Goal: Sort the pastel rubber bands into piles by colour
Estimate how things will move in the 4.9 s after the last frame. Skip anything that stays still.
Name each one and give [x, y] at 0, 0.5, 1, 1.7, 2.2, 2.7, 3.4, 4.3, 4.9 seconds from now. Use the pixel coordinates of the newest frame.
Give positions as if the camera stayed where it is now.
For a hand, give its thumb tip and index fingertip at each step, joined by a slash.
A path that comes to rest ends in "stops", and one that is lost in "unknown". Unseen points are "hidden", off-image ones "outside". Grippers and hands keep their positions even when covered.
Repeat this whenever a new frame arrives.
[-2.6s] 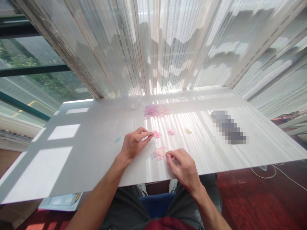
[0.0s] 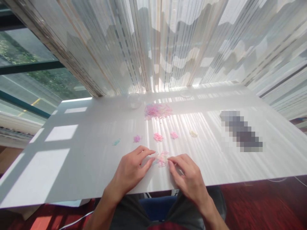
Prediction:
light blue rubber band: hidden [152, 163] [151, 164] [158, 170] [159, 171] [159, 170] stops
left hand: [152, 157]/[155, 153] [149, 167]/[150, 163] [148, 165]/[151, 165] [155, 173]/[157, 170] [154, 173]/[158, 173] [156, 173]/[158, 170] stops
right hand: [172, 162]/[168, 163] [166, 166]/[164, 167] [165, 166]/[164, 168] [164, 171]/[161, 170] stops

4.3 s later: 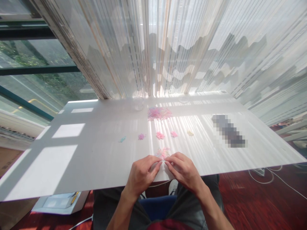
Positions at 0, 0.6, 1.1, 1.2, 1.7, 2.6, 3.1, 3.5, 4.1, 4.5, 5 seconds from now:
light blue rubber band: [163, 160] [163, 160] [163, 160] [163, 160] [163, 161] [118, 137] [121, 140] [122, 138] hidden hidden hidden
pale pastel rubber band: hidden hidden hidden hidden hidden hidden hidden hidden [155, 157] [152, 159] [164, 163]
left hand: [160, 163]/[162, 162] [159, 163]/[163, 162] [159, 164]/[161, 161] [160, 163]/[161, 160] [159, 163]/[162, 163] [115, 139]/[116, 138] [119, 144]/[119, 139] [122, 141]/[121, 138] [151, 159]/[152, 158] [149, 160]/[150, 162] [160, 165]/[162, 165]

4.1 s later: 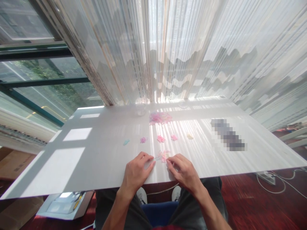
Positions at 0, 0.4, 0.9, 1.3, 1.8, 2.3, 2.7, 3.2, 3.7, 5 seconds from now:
pale pastel rubber band: [156, 159] [153, 161] [164, 164] stops
left hand: [152, 161]/[153, 160] [150, 162]/[151, 164] [160, 166]/[162, 167] stops

